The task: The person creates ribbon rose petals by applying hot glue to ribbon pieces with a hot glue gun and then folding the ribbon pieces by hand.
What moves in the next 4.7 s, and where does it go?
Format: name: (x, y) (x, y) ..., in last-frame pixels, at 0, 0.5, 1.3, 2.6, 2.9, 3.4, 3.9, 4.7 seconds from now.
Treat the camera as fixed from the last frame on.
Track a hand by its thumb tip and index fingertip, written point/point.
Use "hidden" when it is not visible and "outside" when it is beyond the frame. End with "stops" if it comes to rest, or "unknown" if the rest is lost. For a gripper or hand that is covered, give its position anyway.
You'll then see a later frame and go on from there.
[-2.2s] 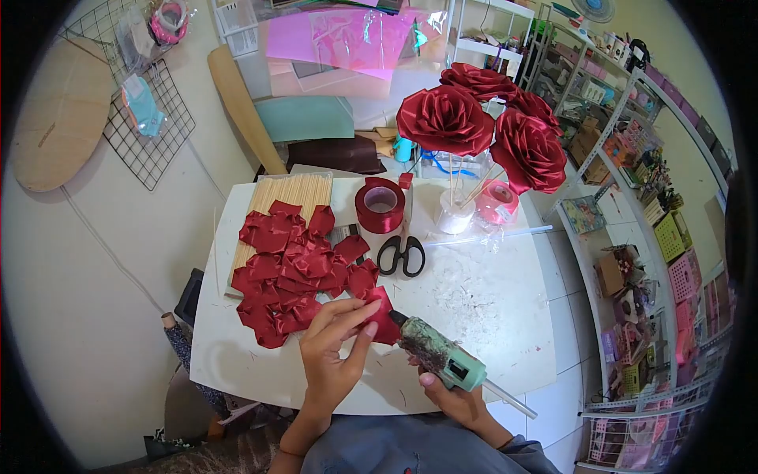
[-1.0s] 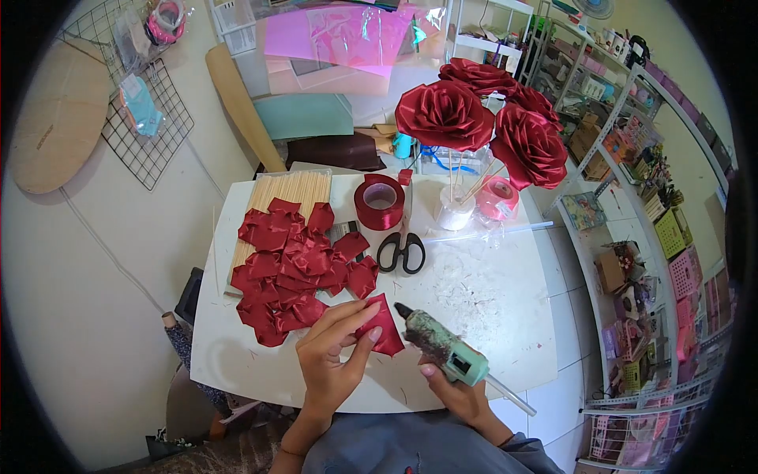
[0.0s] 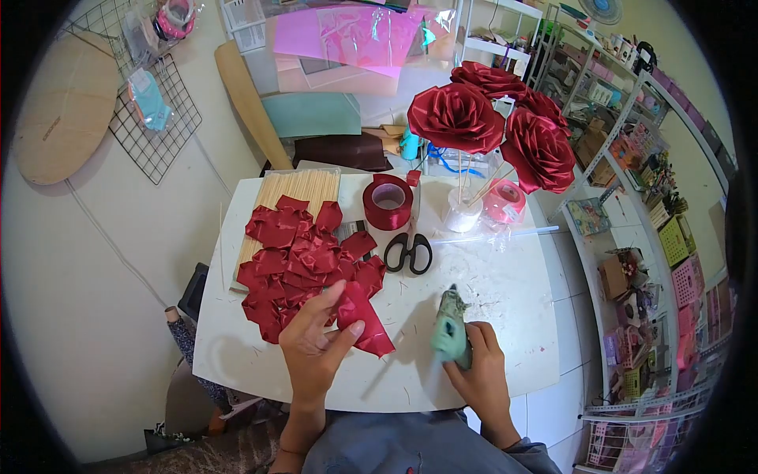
mint green hot glue gun: (450, 329) (453, 310) stops
red satin ribbon petal: (364, 321) (414, 351) (412, 361) (408, 360) (402, 352) (413, 357) (426, 350) (412, 379)
left hand: (360, 325)/(340, 285) (411, 356)/(409, 316) (398, 343)/(410, 334) (407, 346)/(375, 315) (396, 340)/(365, 312) (397, 351)/(369, 307) (413, 370)/(399, 324) (407, 373)/(397, 319)
right hand: (441, 356)/(463, 329) (437, 360)/(439, 330) (424, 339)/(421, 326) (420, 344)/(421, 333) (425, 344)/(427, 311) (414, 355)/(428, 310) (434, 347)/(436, 323) (431, 367)/(419, 356)

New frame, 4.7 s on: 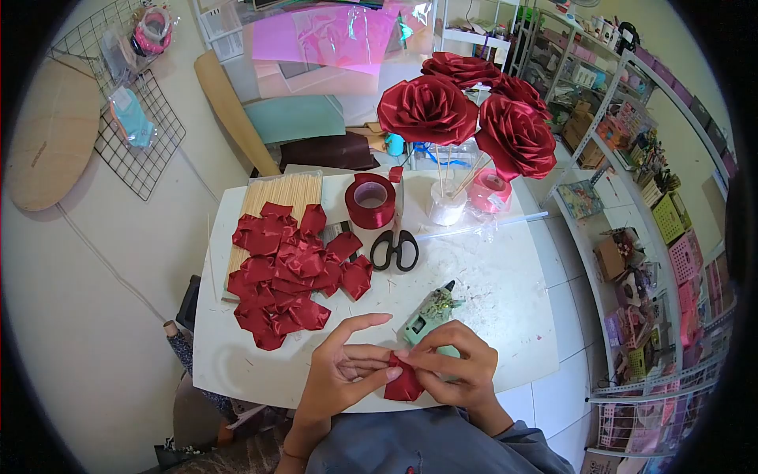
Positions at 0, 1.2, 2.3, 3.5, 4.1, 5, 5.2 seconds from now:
red satin ribbon petal: (403, 378) (393, 360) (393, 362) (286, 237) hidden hidden hidden
left hand: (397, 372)/(384, 319) (382, 348)/(344, 310) (383, 347)/(332, 315) (287, 249)/(282, 239) (318, 320)/(310, 285) (355, 281)/(346, 268) (394, 315)/(382, 308)
right hand: (421, 364)/(406, 355) (400, 373)/(420, 314) (401, 364)/(413, 313) (466, 321)/(466, 312) (460, 315)/(453, 351) (407, 247)/(427, 400) (423, 252)/(417, 392)

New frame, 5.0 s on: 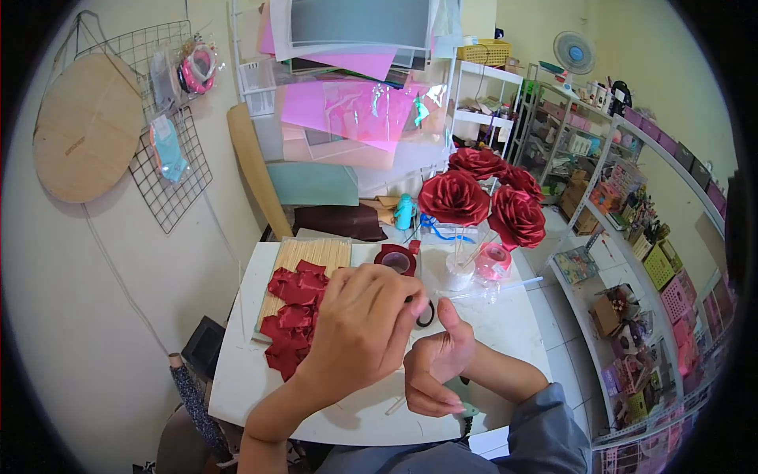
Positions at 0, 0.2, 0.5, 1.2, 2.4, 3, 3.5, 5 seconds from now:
left hand: (415, 313)/(415, 301) (439, 336)/(440, 324) (437, 333)/(439, 322) (428, 329)/(435, 322) (421, 310)/(422, 309) (421, 321)/(427, 315) (416, 314)/(420, 315) (428, 330)/(431, 322)
right hand: (447, 292)/(461, 399) (458, 295)/(452, 397) (453, 296)/(444, 397) (446, 309)/(436, 408) (445, 297)/(437, 406) (453, 301)/(441, 408) (451, 305)/(439, 412) (447, 323)/(434, 415)

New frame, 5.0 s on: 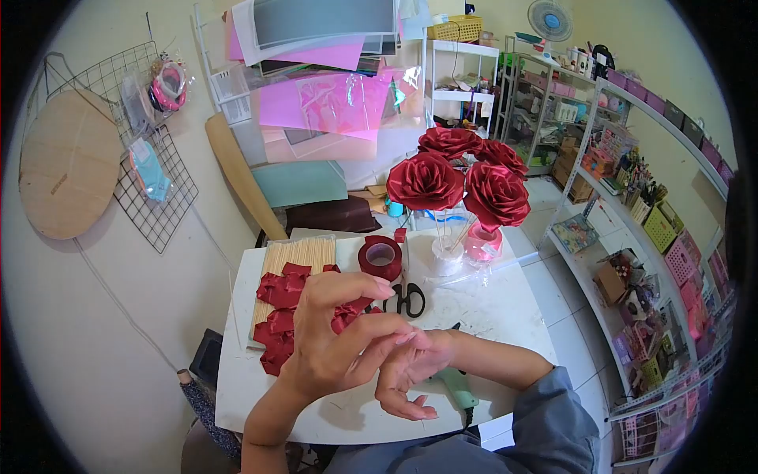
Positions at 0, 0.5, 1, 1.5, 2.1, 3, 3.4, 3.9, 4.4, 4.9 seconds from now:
left hand: (400, 329)/(398, 323) (392, 329)/(390, 326) (404, 334)/(403, 327) (396, 329)/(394, 336) (413, 338)/(414, 329) (367, 298)/(389, 301) (373, 306)/(412, 286) (329, 283)/(402, 248) (292, 256)/(375, 229) (267, 319)/(263, 295)
right hand: (419, 321)/(420, 415) (416, 318)/(421, 414) (420, 320)/(421, 415) (419, 330)/(421, 418) (416, 313)/(423, 412) (406, 312)/(417, 268) (454, 268)/(454, 255) (437, 260)/(429, 250) (463, 229)/(458, 248) (386, 300)/(391, 295)

